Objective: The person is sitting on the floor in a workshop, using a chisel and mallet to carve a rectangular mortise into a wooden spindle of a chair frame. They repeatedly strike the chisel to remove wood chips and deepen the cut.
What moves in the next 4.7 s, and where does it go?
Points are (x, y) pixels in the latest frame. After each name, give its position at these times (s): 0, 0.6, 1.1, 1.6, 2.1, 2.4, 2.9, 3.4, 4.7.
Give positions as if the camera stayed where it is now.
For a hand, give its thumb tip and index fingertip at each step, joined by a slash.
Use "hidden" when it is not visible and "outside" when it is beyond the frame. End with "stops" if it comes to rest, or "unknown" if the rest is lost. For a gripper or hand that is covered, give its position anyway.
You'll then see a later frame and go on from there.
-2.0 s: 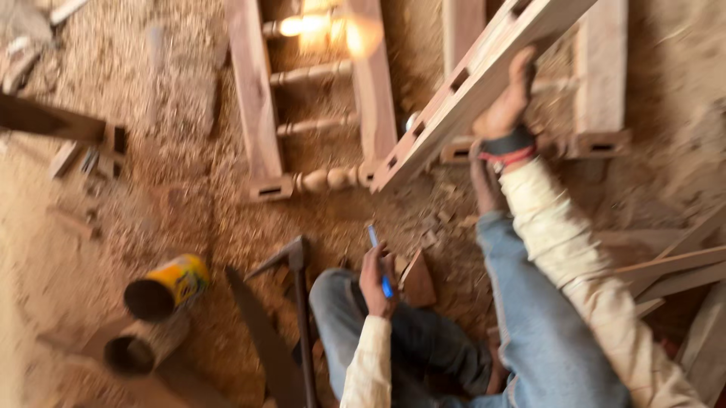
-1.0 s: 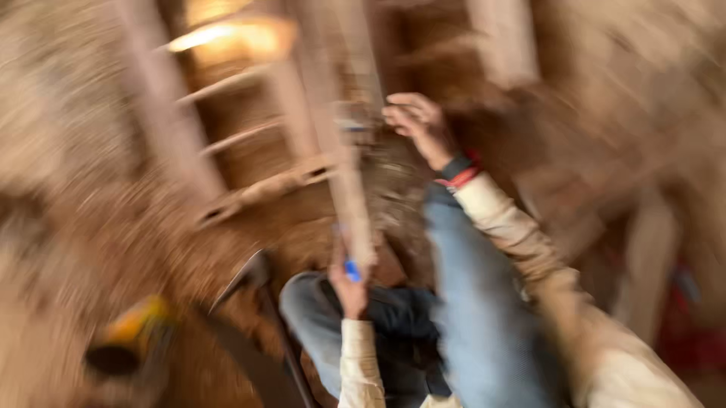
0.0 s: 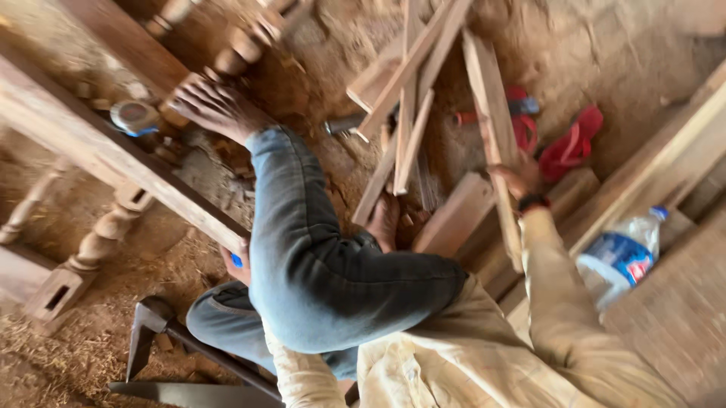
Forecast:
pinkish wooden plank with tenon: (113, 153) (107, 143) (130, 159) outside outside (0, 276) outside stops
pale wide wooden plank with tenons: (496, 147) (525, 173) (487, 195) (416, 133) (348, 96) (330, 86) (342, 75) (342, 72) (340, 61)
blue ballpoint pen: (236, 260) (239, 260) (230, 279) (155, 299) (134, 314) (152, 318) (239, 234) (238, 226) (238, 226)
left hand: (231, 236)/(222, 227) (244, 243)/(239, 235) (239, 271)/(224, 254) (127, 285)/(103, 323) (128, 284)/(90, 331) (138, 306)/(88, 352) (235, 259)/(209, 240) (203, 331)/(181, 343) (207, 343)/(189, 344)
right hand: (488, 162)/(499, 144) (538, 151)/(489, 132) (483, 165)/(451, 142) (422, 148)/(411, 110) (368, 118)/(347, 76) (150, 104)/(164, 102) (370, 110)/(344, 61) (343, 113)/(333, 77) (377, 209)/(365, 188)

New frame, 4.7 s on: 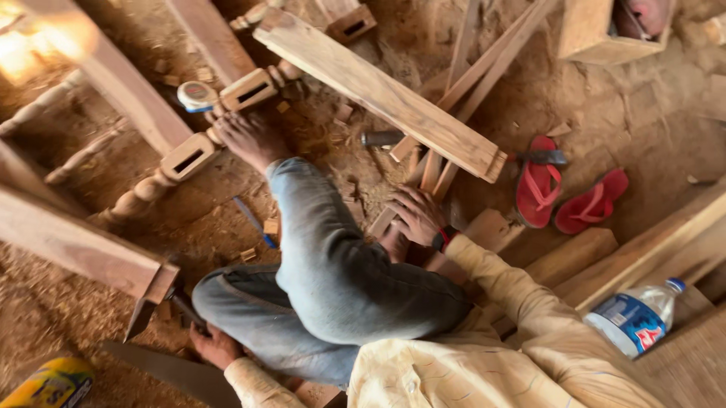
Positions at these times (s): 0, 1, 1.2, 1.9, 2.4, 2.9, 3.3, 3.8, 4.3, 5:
steel adze hammer with dark handle: (176, 304) (163, 341) (112, 391) outside (25, 298) outside outside (58, 309) outside outside
narrow chisel with metal-capped handle: (386, 138) (377, 134) (376, 132) (248, 45) (101, 87) (133, 92) (133, 103) (166, 120) (167, 121) (161, 125)
left hand: (206, 318)/(189, 316) (197, 336)/(198, 341) (166, 375)/(165, 378) (6, 361)/outside (70, 234)/(71, 246) (52, 228)/(79, 244) (43, 243)/(43, 256) (81, 261)/(82, 263) (19, 225)/(10, 224) (11, 203)/outside
right hand: (393, 222)/(386, 201) (371, 133)/(375, 131) (368, 125)/(373, 122) (227, 69)/(213, 38) (87, 99)/(64, 80) (99, 113)/(109, 104) (105, 127)/(116, 118) (140, 140)/(152, 131) (155, 138)/(159, 128) (150, 146)/(153, 132)

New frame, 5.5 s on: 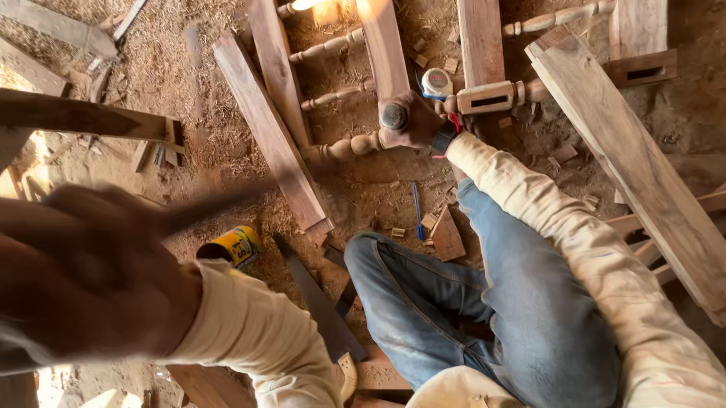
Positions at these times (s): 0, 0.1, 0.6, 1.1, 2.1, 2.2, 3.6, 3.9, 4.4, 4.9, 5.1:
steel adze hammer with dark handle: (68, 244) (56, 256) (91, 233) (336, 137) (267, 225) (272, 227) (294, 169) (206, 166) (334, 147) (366, 133) (287, 136)
narrow chisel with metal-capped handle: (394, 117) (396, 116) (396, 118) (397, 124) (377, 92) (379, 95) (389, 128) (391, 128) (389, 126) (402, 125) (393, 128)
left hand: (147, 261)/(128, 243) (227, 213)/(210, 201) (271, 191)/(270, 187) (364, 196)/(350, 197) (321, 179)/(319, 187) (324, 180)/(322, 188) (323, 198)/(316, 192) (314, 214)/(298, 215) (360, 193)/(353, 185) (366, 183)/(356, 172) (343, 187)/(325, 183)
right hand: (378, 132)/(389, 123) (380, 132)/(390, 123) (381, 133)/(393, 126) (379, 141)/(392, 133) (357, 110)/(373, 103) (357, 111)/(373, 105) (376, 141)/(386, 133) (376, 143)/(389, 135) (379, 145)/(391, 135) stops

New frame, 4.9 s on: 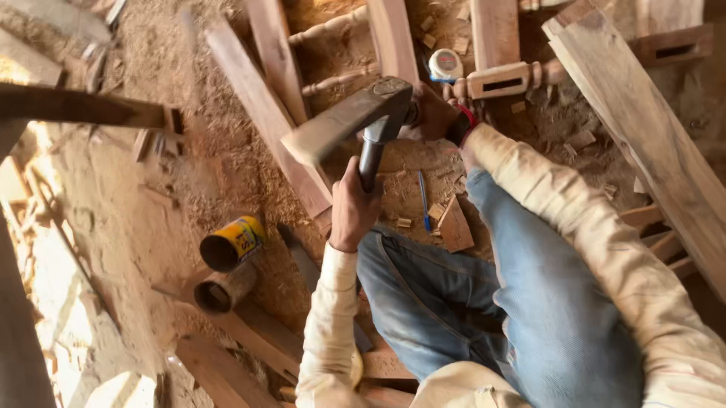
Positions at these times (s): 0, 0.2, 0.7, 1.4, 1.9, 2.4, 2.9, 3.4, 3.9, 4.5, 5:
steel adze hammer with dark handle: (372, 122) (287, 129) (370, 133) (348, 123) (358, 147) (272, 206) (309, 222) (299, 235) (300, 234) (298, 228) (295, 214)
narrow chisel with metal-capped handle: (411, 112) (400, 115) (407, 116) (415, 116) (446, 111) (484, 105) (476, 80) (413, 55) (412, 55) (406, 62) (407, 70)
left hand: (372, 176)/(362, 165) (348, 184)/(328, 179) (377, 185)/(367, 185) (379, 182)/(364, 182) (379, 192)/(365, 192) (343, 171)/(335, 179) (355, 170)/(349, 184) (349, 179)/(339, 185) (350, 175)/(342, 186) (354, 178)/(342, 180) (358, 173)/(350, 172)
right hand: (389, 130)/(400, 121) (391, 133)/(403, 125) (395, 131)/(406, 121) (403, 133)/(406, 119) (371, 146)/(375, 136) (483, 118)/(482, 110) (481, 57)/(480, 64) (384, 61)/(399, 60) (383, 60)/(396, 61) (381, 71)/(392, 73) (385, 80)/(392, 78)

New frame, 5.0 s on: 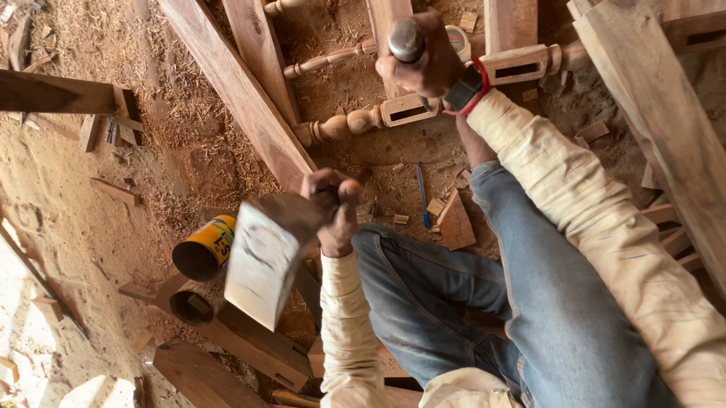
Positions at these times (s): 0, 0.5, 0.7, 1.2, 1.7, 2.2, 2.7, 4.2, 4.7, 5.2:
steel adze hammer with dark handle: (281, 232) (370, 73) (289, 71) (356, 79) (377, 87) (377, 91) (386, 107) (255, 199) (277, 203) (293, 206)
narrow chisel with metal-capped handle: (408, 51) (417, 72) (398, 71) (403, 79) hidden hidden hidden (459, 54) (499, 112) (562, 124)
left hand: (355, 180)/(345, 178) (358, 151)/(342, 116) (359, 182)/(326, 154) (377, 168)/(350, 142) (378, 172)/(357, 151) (381, 170)/(363, 153) (394, 175)/(376, 170) (333, 150)/(318, 127) unknown
right hand: (382, 64)/(390, 61) (385, 86)/(396, 81) (380, 90)/(394, 85) (384, 99)/(397, 86) (387, 102)/(390, 69) (394, 108)/(393, 71) (405, 113)/(398, 78) (463, 51)/(466, 33) (484, 116)/(501, 89) (510, 112)/(523, 70)

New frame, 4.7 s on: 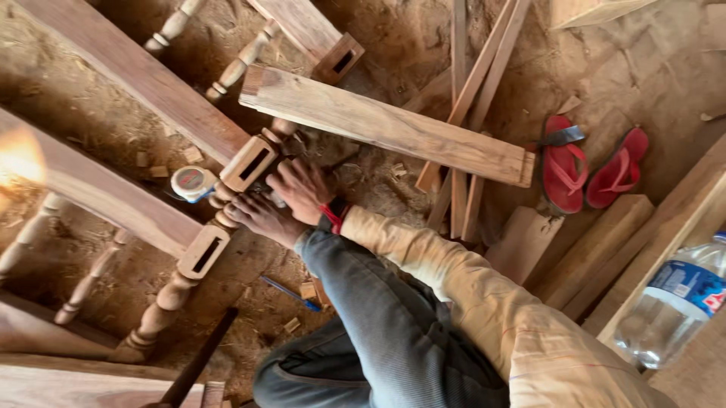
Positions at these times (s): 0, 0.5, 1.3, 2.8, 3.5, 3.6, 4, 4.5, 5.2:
steel adze hammer with dark handle: outside outside outside outside outside outside (117, 311) (117, 332) (137, 301)
narrow chisel with metal-capped handle: (284, 190) (317, 175) stops
wide chisel with orange-red handle: (554, 138) (562, 137) (406, 67) (182, 203) (191, 214) (187, 211) hidden hidden hidden
right hand: (281, 198)/(271, 174) (285, 191)/(259, 162) (276, 195)/(249, 182) (125, 238)/(154, 225) (146, 255)/(170, 243) (151, 252)/(174, 240) (206, 263)/(163, 236) (219, 261)/(177, 234) (209, 261)/(185, 237)

